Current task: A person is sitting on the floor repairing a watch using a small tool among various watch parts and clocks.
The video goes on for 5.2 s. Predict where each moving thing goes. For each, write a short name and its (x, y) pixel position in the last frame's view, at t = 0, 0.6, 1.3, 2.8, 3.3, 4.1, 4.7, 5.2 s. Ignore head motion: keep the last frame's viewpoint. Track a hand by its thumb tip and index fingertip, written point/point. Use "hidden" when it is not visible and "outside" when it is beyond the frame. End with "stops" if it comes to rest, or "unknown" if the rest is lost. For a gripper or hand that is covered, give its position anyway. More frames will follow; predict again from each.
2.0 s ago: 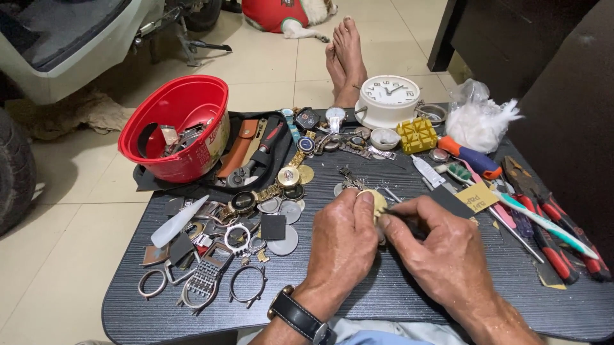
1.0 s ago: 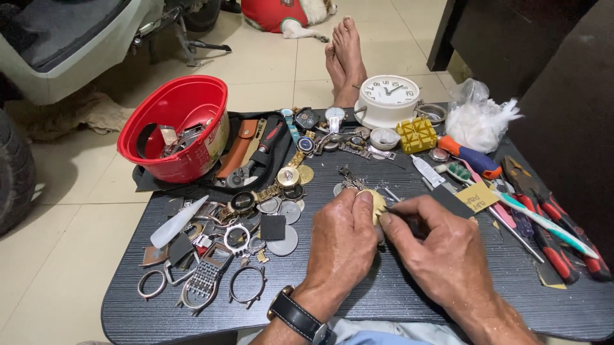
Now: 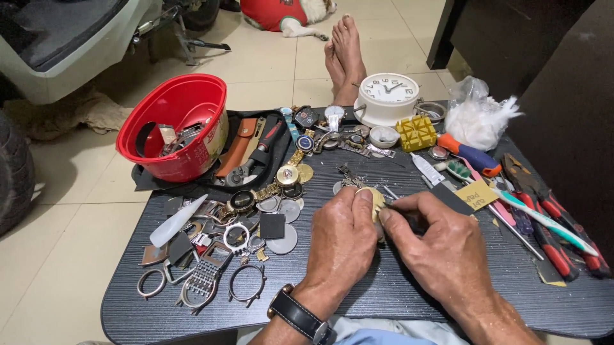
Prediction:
left hand: (367, 195)/(369, 220) (365, 195)/(366, 221) (365, 195)/(374, 211) (365, 195)/(369, 219) (366, 195)/(372, 214) (364, 195)/(371, 213) (363, 192)/(367, 199) (364, 194)/(368, 206)

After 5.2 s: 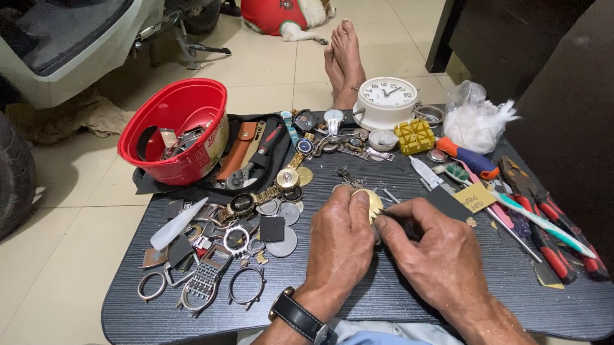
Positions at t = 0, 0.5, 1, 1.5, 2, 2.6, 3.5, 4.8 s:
small dark hand tool: (398, 219) (399, 218) (413, 209) (401, 218) (400, 220) (401, 219) stops
right hand: (384, 229)/(390, 219) (385, 229)/(389, 217) (399, 213)/(404, 211) (385, 226)/(391, 219) (385, 227)/(392, 220) (386, 224)/(392, 220) (388, 218)/(398, 213) (388, 223)/(398, 212)

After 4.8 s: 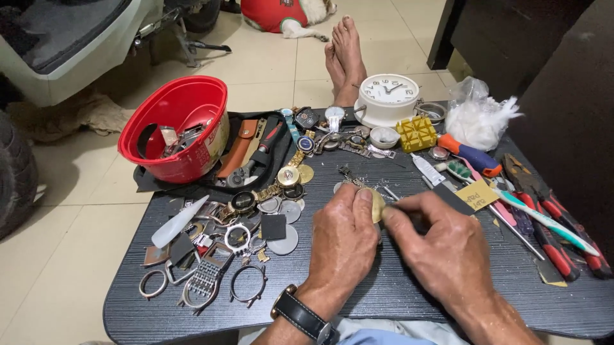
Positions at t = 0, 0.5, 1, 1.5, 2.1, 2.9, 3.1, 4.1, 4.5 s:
right hand: (391, 220)/(401, 209) (387, 224)/(394, 215) (386, 224)/(392, 219) (392, 216)/(399, 211) (382, 224)/(391, 217) (387, 219)/(394, 212) (389, 216)/(401, 207) stops

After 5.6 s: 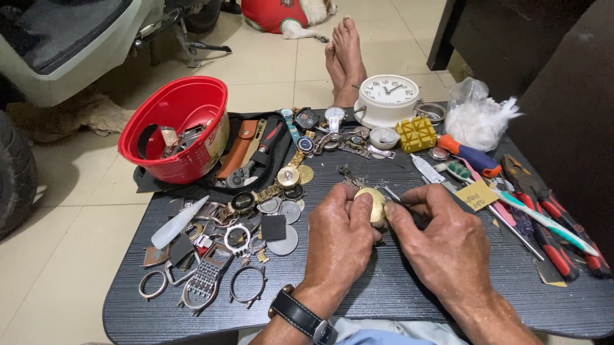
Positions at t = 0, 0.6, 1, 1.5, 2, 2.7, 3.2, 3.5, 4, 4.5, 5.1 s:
small dark hand tool: (411, 211) (404, 211) (400, 217) (406, 214) (408, 212) (405, 212) (407, 212) (409, 208) (399, 213) (396, 211) (405, 206)
left hand: (370, 201)/(371, 202) (370, 200)/(371, 203) (370, 199)/(370, 203) (370, 201)/(370, 200) (368, 201)/(367, 198) (364, 198)/(366, 202) (362, 200)/(365, 197) (362, 198)/(365, 197) (355, 198)/(356, 191) (358, 197)/(360, 186) (359, 196)/(364, 184)
right hand: (394, 212)/(408, 204) (388, 216)/(402, 205) (384, 220)/(398, 209) (387, 221)/(400, 205) (393, 213)/(406, 203) (390, 218)/(401, 212) (390, 217)/(402, 213) (392, 212)/(404, 211) (385, 222)/(393, 213) (381, 219)/(390, 214) (384, 210)/(396, 205)

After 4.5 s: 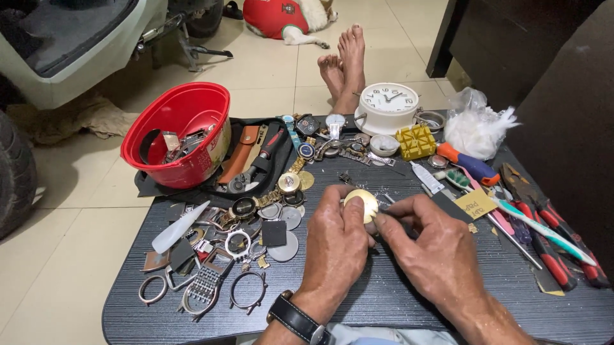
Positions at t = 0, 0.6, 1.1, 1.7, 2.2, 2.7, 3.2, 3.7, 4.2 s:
small dark hand tool: (396, 218) (405, 214) (406, 214) (406, 213) (404, 217) (403, 220) (418, 216) (404, 217) (400, 222)
right hand: (381, 226)/(390, 221) (385, 217)/(396, 213) (389, 216)/(398, 210) (390, 213)/(398, 209) (389, 220)/(397, 213) (389, 224)/(397, 219) (403, 222)/(412, 215) (390, 220)/(397, 216) (384, 228)/(392, 220)

